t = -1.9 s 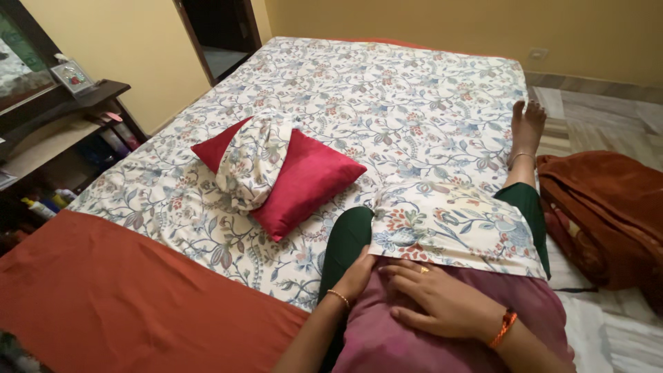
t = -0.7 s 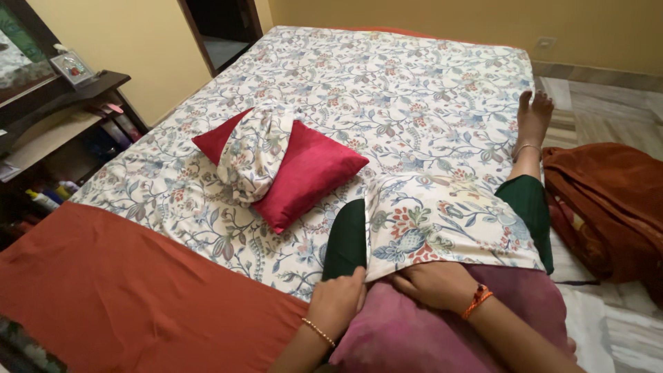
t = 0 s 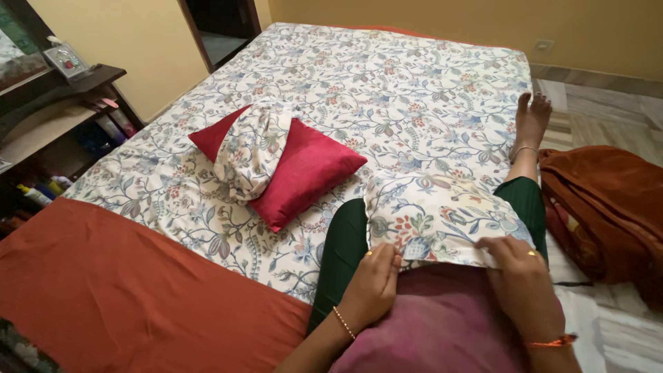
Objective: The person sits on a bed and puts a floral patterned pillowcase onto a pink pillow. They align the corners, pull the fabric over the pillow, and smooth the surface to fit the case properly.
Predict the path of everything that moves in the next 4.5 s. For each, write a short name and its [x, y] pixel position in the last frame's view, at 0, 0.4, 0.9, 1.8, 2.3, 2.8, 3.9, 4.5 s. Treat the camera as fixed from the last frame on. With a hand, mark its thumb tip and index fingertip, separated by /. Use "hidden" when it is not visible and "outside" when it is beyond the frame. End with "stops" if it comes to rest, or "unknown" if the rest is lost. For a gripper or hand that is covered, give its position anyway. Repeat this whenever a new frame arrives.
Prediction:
floral pillowcase: [445, 219] [448, 230] [444, 229] [456, 228] [456, 229] [458, 233] [455, 230] [465, 239]
mauve pink pillow: [443, 306] [446, 322] [444, 318] [455, 318] [451, 319] [456, 323] [448, 324] [451, 330]
left hand: [400, 257]/[398, 258] [404, 272]/[391, 284] [405, 292]/[383, 283] [523, 355]/[527, 308] [525, 340]/[520, 293] [532, 336]/[511, 301] [475, 306]/[477, 297] [417, 289]/[414, 271]
right hand: [485, 261]/[480, 245] [481, 288]/[475, 272] [534, 269]/[535, 256] [564, 308]/[563, 296] [558, 310]/[560, 296] [561, 329]/[558, 308] [457, 287]/[456, 269] [457, 296]/[453, 289]

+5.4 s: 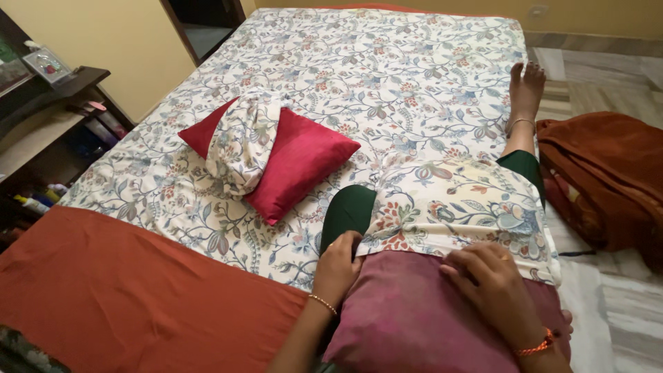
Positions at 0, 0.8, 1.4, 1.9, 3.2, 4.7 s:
mauve pink pillow: [445, 300] [446, 310] [444, 308] [450, 309] [449, 315] [438, 306]
left hand: [361, 251]/[356, 237] [362, 257]/[364, 256] [359, 270]/[355, 257] [367, 275]/[358, 262] [533, 360]/[520, 288] [470, 292]/[458, 261]
right hand: [450, 270]/[455, 258] [482, 264]/[480, 264] [473, 275]/[478, 265] [561, 284]/[561, 261] [550, 319]/[548, 301] [428, 244]/[433, 226]

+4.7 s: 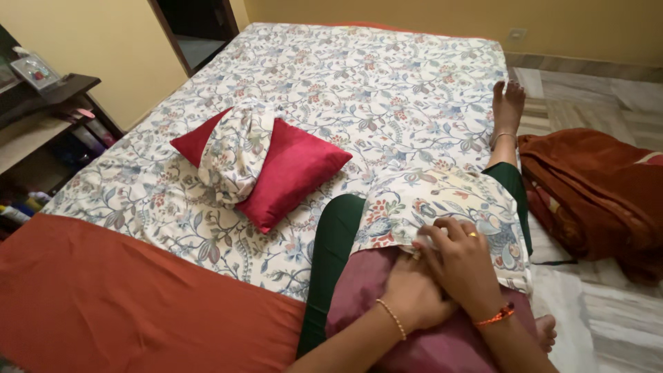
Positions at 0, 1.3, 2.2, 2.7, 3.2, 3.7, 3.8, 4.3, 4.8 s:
mauve pink pillow: [430, 306] [437, 305] [439, 312] [433, 308] [438, 313] [434, 318] [434, 316] [434, 306] [440, 317]
left hand: [460, 291]/[448, 262] [373, 258]/[373, 244] [354, 249]/[354, 241] [351, 259]/[354, 258] [353, 273]/[352, 271] [348, 287]/[340, 283] [347, 285]/[340, 280] [414, 321]/[417, 292] [427, 309]/[417, 283]
right hand: [420, 245]/[424, 228] [421, 256]/[425, 230] [375, 299]/[365, 279] [369, 287]/[360, 264] [385, 288]/[385, 270] [398, 294]/[391, 280] [404, 295]/[393, 279] [440, 263]/[437, 250] [430, 286]/[427, 272]

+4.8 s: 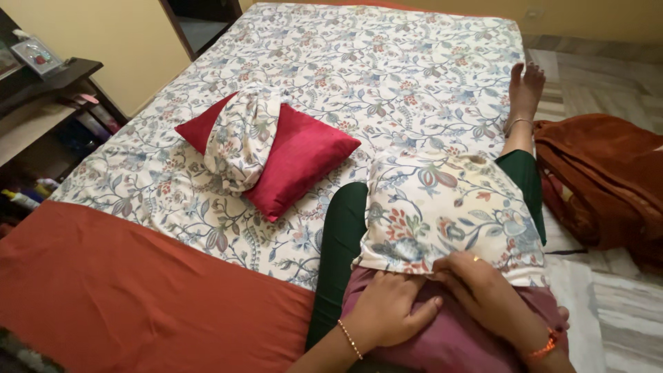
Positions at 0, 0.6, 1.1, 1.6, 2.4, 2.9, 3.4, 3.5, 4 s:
mauve pink pillow: [452, 313] [448, 314] [453, 309] [454, 307] [458, 308] [469, 316] [454, 311] [450, 310] [447, 310]
left hand: [438, 305]/[427, 278] [437, 308]/[424, 271] [437, 307]/[423, 267] [519, 286]/[523, 256] [516, 272]/[508, 248] [511, 273]/[516, 257] [482, 279]/[477, 266] [467, 280]/[463, 271] [421, 290]/[422, 277]
right hand: [442, 281]/[438, 267] [485, 290]/[469, 261] [543, 262]/[538, 244] [558, 272]/[552, 250] [540, 287]/[546, 276] [555, 335]/[553, 308] [486, 280]/[487, 248] [469, 272]/[467, 245] [463, 277]/[457, 263]

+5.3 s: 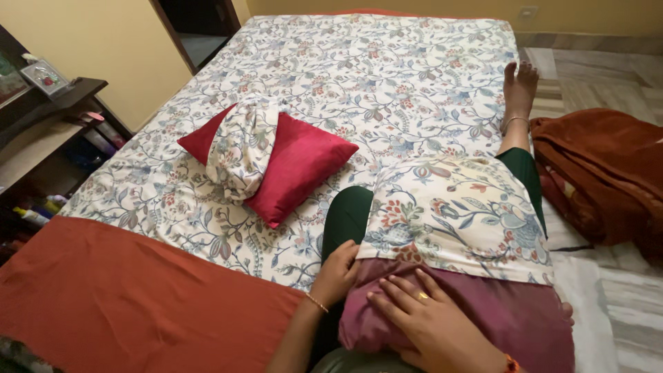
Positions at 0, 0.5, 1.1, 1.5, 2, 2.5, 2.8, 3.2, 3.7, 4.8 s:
floral pillowcase: [456, 216] [453, 218] [456, 215] [454, 215] [445, 218] [440, 217] [448, 224] [452, 225] [442, 212] [455, 211]
mauve pink pillow: [456, 307] [460, 312] [452, 306] [451, 310] [444, 315] [442, 312] [445, 317] [453, 315] [440, 304] [436, 302]
left hand: [361, 257]/[365, 253] [363, 268]/[360, 264] [378, 249]/[378, 237] [386, 252]/[387, 247] [416, 280]/[395, 264] [417, 274]/[391, 270] [410, 269]/[389, 266] [403, 281]/[390, 259] outside/[532, 307] [509, 344]/[490, 279]
right hand: [400, 352]/[372, 295] [398, 350]/[391, 278] [421, 249]/[422, 242] [413, 272]/[419, 255] [491, 272]/[470, 245] [531, 261]/[516, 235] [533, 294]/[545, 277] [551, 290]/[545, 277] [527, 286]/[534, 267] [516, 277]/[508, 259]

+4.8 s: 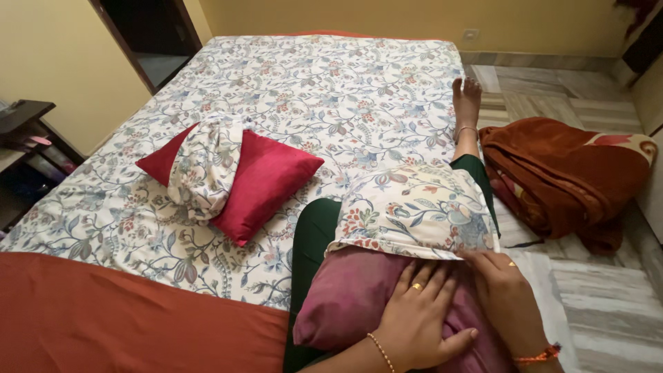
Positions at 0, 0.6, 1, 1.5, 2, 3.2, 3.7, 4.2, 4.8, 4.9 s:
floral pillowcase: [416, 212] [412, 216] [413, 218] [409, 218] [411, 222] [410, 224] [415, 224] [425, 223] [409, 217] [404, 213]
mauve pink pillow: [404, 300] [399, 302] [397, 302] [396, 304] [399, 308] [399, 308] [407, 313] [446, 308] [453, 296] [455, 293]
left hand: [472, 333]/[452, 273] [464, 334]/[447, 283] [451, 326]/[431, 268] [416, 323]/[398, 283] [379, 295]/[365, 268] [331, 264]/[320, 255] [359, 273]/[348, 264] [370, 257]/[380, 252] [359, 313]/[351, 327] [358, 315]/[349, 329]
right hand: [475, 270]/[466, 253] [442, 284]/[428, 253] [423, 269]/[414, 257] [402, 280]/[401, 257] [376, 262]/[372, 257] [366, 281]/[360, 251] [402, 281]/[394, 280] [373, 342]/[362, 290] [373, 300]/[376, 289] [364, 297]/[367, 285]

